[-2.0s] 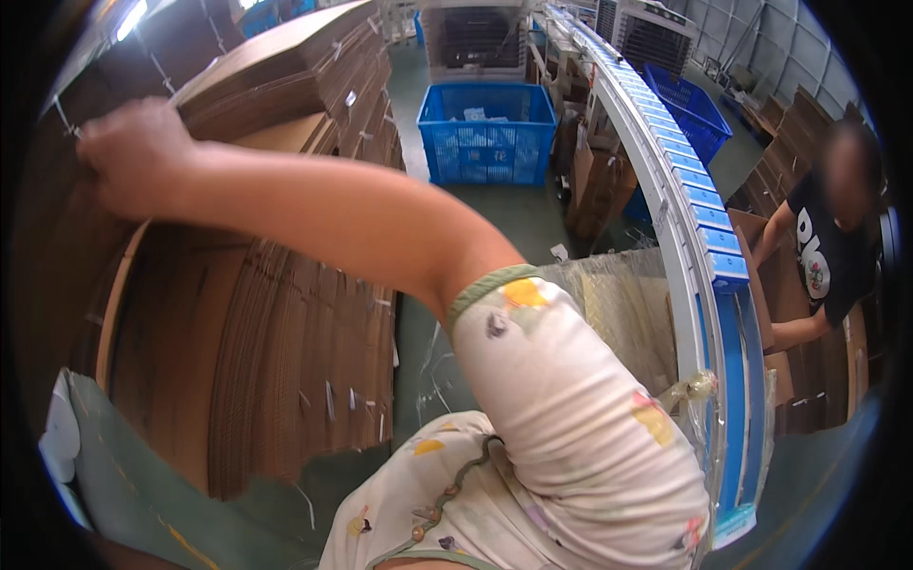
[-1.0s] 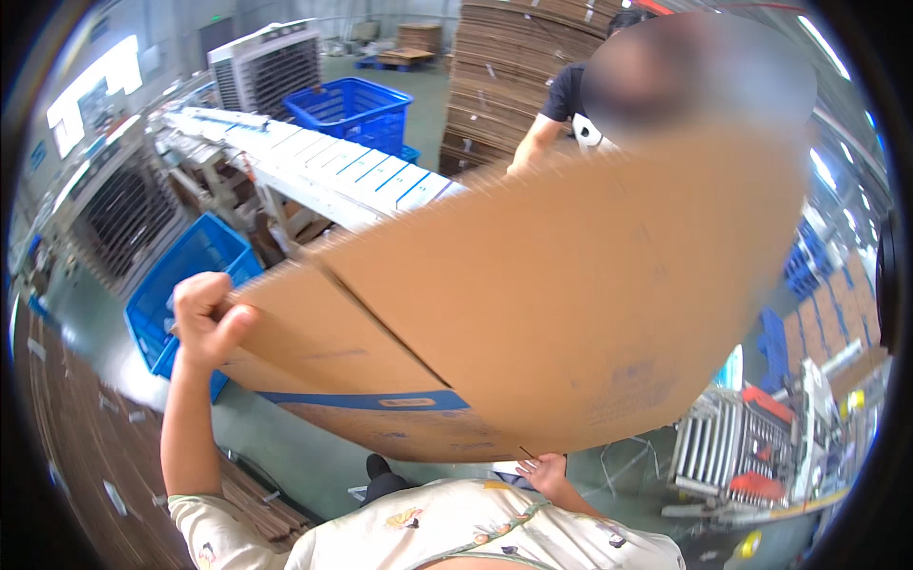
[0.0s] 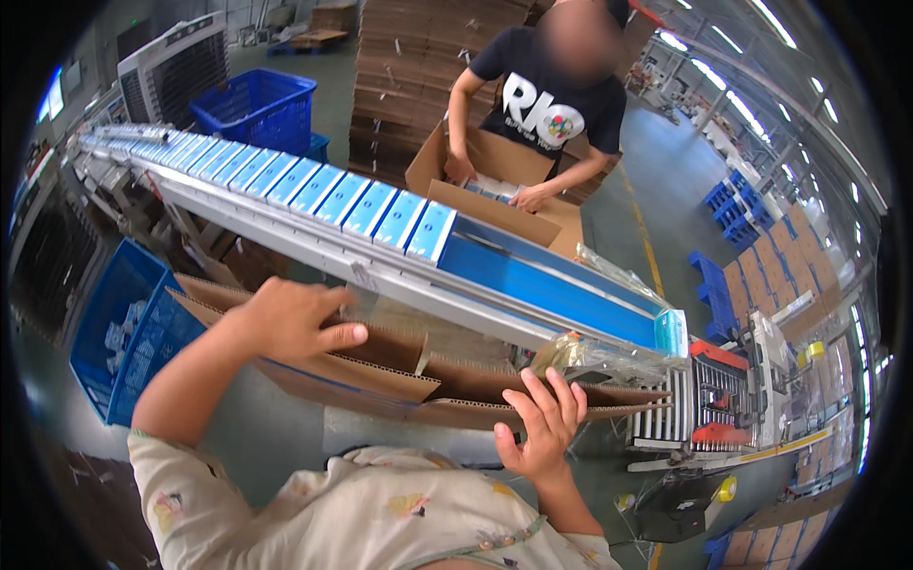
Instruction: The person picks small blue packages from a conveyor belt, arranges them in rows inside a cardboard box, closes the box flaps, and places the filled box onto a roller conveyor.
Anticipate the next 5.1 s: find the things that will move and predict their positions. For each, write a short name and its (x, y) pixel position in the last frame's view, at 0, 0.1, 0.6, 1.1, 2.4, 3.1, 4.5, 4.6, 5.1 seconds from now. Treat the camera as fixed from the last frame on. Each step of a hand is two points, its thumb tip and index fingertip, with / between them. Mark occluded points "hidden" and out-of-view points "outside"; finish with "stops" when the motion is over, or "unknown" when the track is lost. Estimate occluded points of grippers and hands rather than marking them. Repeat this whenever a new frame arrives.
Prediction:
brown cardboard box: (414, 378) (410, 373) (386, 366) (327, 383) (343, 340) (346, 369) (286, 355) (322, 364) (334, 383)
left hand: (361, 333)/(344, 301) (352, 332)/(349, 289) (309, 318)/(324, 283) (228, 313)/(230, 293) (254, 270)/(283, 271) (257, 298)/(270, 284) (168, 465)/(193, 432) (208, 486)/(250, 480) (231, 440)/(253, 428)
right hand: (503, 427)/(511, 401) (498, 431)/(507, 412) (469, 454)/(481, 435) (405, 482)/(428, 475) (353, 400)/(382, 407) (396, 373)/(419, 341) (395, 438)/(381, 430) (375, 469)/(377, 458) (437, 366)/(455, 369)

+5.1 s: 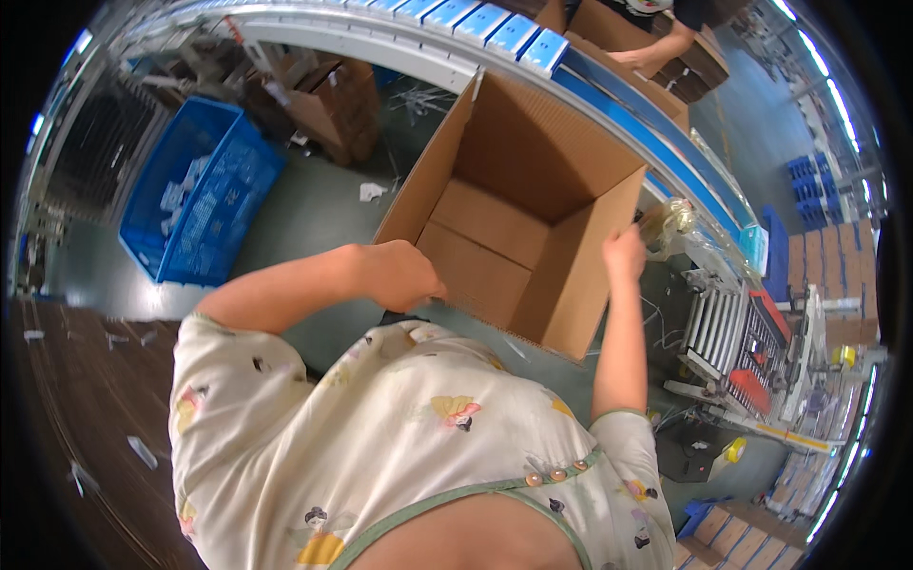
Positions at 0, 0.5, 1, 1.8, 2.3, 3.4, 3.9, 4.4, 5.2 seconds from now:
brown cardboard box: (506, 228) (482, 234) (484, 255) (486, 241) (492, 248) (494, 211) stops
row of five blue tissue packs: hidden hidden hidden hidden hidden (515, 28) (551, 59) (584, 57) (469, 276)
left hand: (413, 289)/(445, 273) (384, 189)/(369, 160) (415, 215)/(401, 194) (426, 188)/(414, 168) (436, 189)/(424, 169) (477, 29)/(477, 31) (500, 52)/(471, 31) (503, 48)/(487, 22) (464, 248)/(453, 251)
right hand: (613, 227)/(622, 233) (624, 241)/(629, 243) (572, 294)/(573, 306) (480, 358)/(481, 323) (444, 397)/(447, 371) (542, 256)/(540, 242) (599, 106)/(619, 105) (654, 107)/(682, 99) (472, 283)/(472, 279)

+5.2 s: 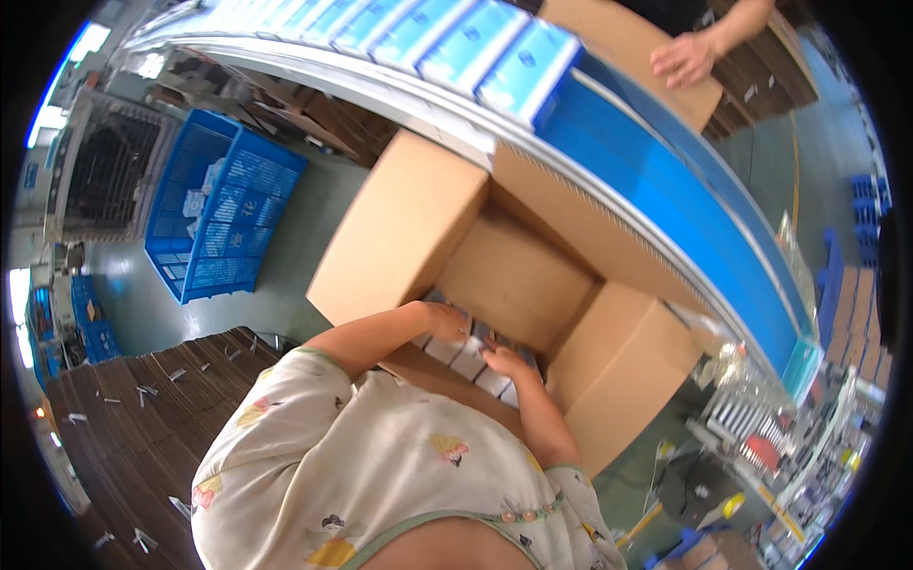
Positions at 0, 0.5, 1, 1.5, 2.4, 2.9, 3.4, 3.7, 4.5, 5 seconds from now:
row of five blue tissue packs: (421, 31) (521, 78) (606, 110) (522, 342) (494, 322) stops
row of five blue tissue packs: hidden hidden hidden hidden (419, 27) (541, 82) (644, 105) (550, 331) (518, 294) (516, 288)
row of five blue tissue packs: hidden hidden hidden hidden hidden hidden hidden hidden (357, 12) (399, 24)
left hand: (466, 334)/(457, 327) (445, 28)/(406, 9) (540, 58)/(488, 10) (488, 301)/(448, 241) (392, 32)/(380, 28) (465, 31)/(423, 6) (535, 72)/outside (485, 309)/(449, 191) (530, 247)/(542, 227) (335, 6)/(321, 7)
right hand: (482, 349)/(486, 336) (624, 288)/(627, 267) (697, 170)/(716, 159) (563, 376)/(605, 365) (535, 336)/(535, 324) (674, 203)/(684, 191) (736, 220)/(775, 214) (613, 383)/(662, 371) (541, 265)/(539, 261) (551, 319)/(551, 309)

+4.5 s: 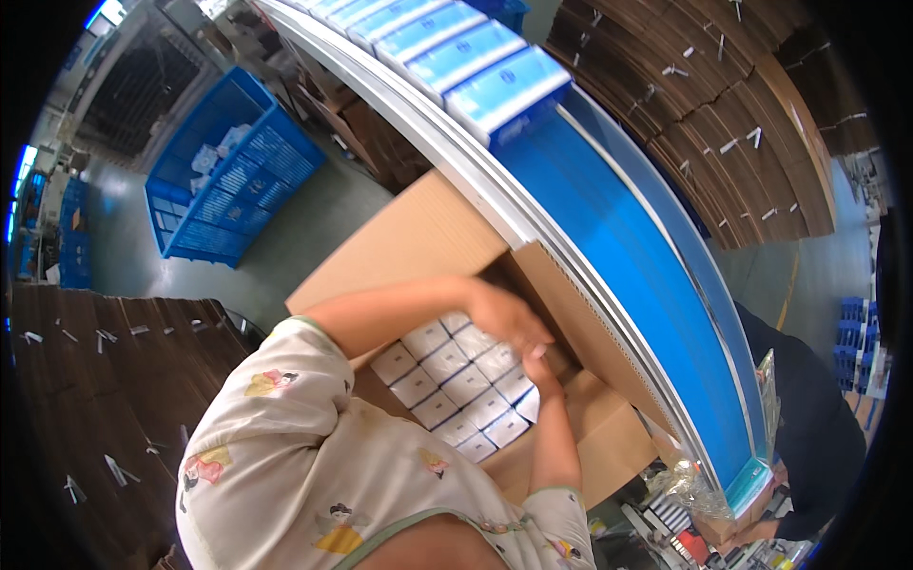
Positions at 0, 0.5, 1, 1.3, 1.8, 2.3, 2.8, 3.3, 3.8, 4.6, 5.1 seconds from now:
row of five blue tissue packs: (428, 36) (465, 63) (630, 223) (652, 235) (525, 395) (524, 342) (540, 335) stops
row of five blue tissue packs: hidden hidden hidden hidden hidden hidden (447, 42) (447, 42) (577, 152) (449, 447) (431, 426)
left hand: (525, 332)/(541, 312) (408, 22)/(393, 16) (566, 167)/(535, 100) (604, 195)/(573, 120) (471, 360)/(472, 276) (506, 314)/(521, 294) (487, 335)/(511, 319) (436, 52)/(435, 53) (523, 107)/(506, 52) (406, 396)/(408, 326) (437, 384)/(428, 370)
right hand: (524, 338)/(523, 332) (523, 399)/(526, 389) (675, 299)/(710, 297) (704, 313)/(714, 305) (560, 456)/(589, 441) (536, 363)/(548, 342) (501, 384)/(516, 353) (462, 413)/(474, 397) (640, 271)/(688, 261) (498, 497)/(530, 472) (460, 421)/(464, 416)

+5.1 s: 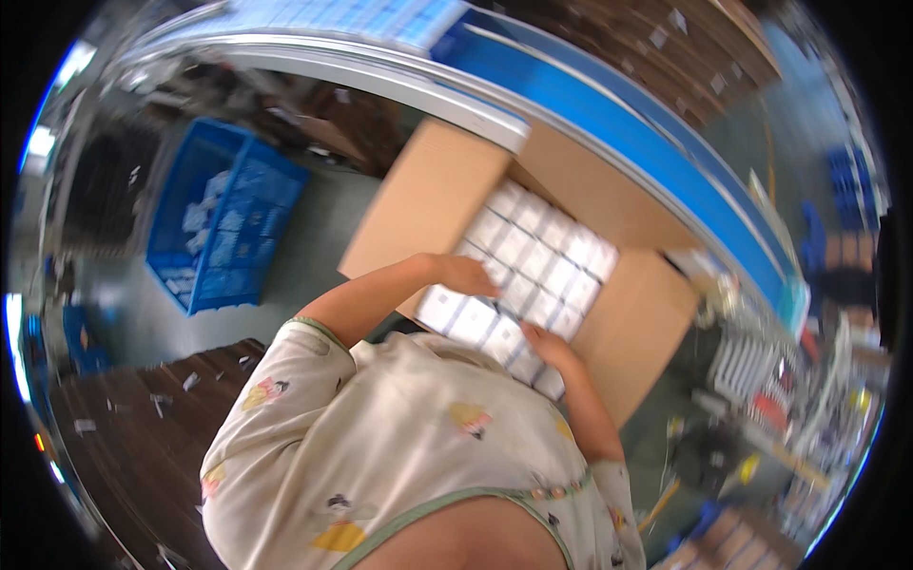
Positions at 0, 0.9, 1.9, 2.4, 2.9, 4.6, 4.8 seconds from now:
row of five blue tissue packs: hidden (520, 64) (518, 310) stops
row of five blue tissue packs: hidden (276, 12) (313, 15) (333, 18) (366, 33) (542, 268) (535, 267)
left hand: (493, 289)/(479, 288) (459, 43)/(431, 26) (513, 264)/(481, 267) (337, 23)/(325, 25) (326, 9)/(309, 10) (527, 224)/(516, 228) (525, 235)/(511, 223)
right hand: (520, 335)/(520, 335) (608, 121)/(640, 117) (559, 298)/(566, 305) (567, 291)/(573, 283) (593, 242)/(594, 230) (589, 254)/(590, 263) (559, 258)/(558, 256)

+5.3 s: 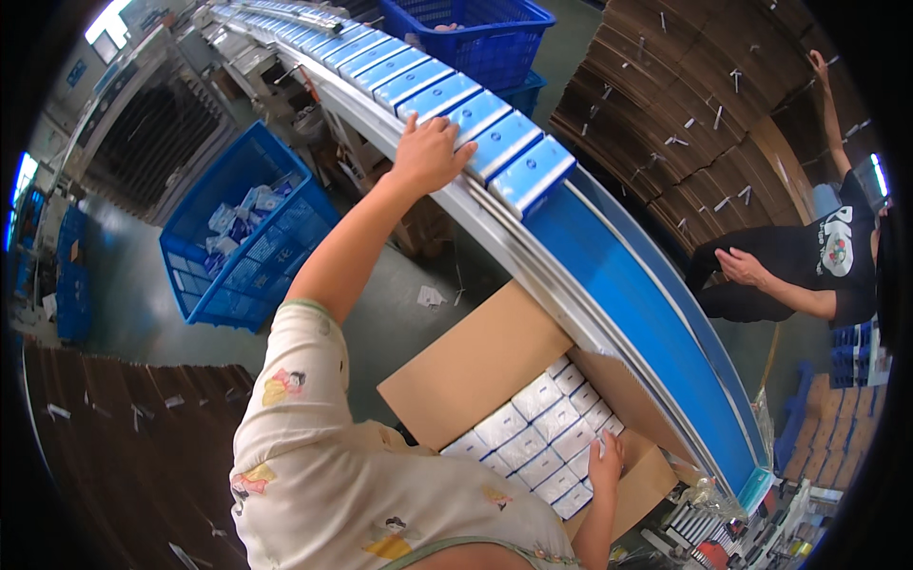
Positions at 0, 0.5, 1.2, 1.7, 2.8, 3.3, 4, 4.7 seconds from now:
brown cardboard box: (535, 420) (535, 420) (535, 420) (535, 420) (535, 420) (538, 428) (536, 439) (540, 444)
row of five blue tissue packs: (471, 118) (571, 225) (668, 440) (591, 426) (601, 410) stops
left hand: (470, 144)/(453, 128) (515, 159)/(491, 140) (610, 431)/(629, 306) (540, 415)/(585, 390) (489, 406)/(503, 380) (416, 438)/(407, 407) (409, 490)/(416, 454) (597, 441)/(616, 432)
right hand: (594, 443)/(604, 431) (662, 372)/(681, 351) (688, 486)/(738, 478) (587, 471)/(630, 440) (576, 460)/(601, 445) (544, 548)/(566, 549) (495, 566)/(496, 560) outside/(525, 561)

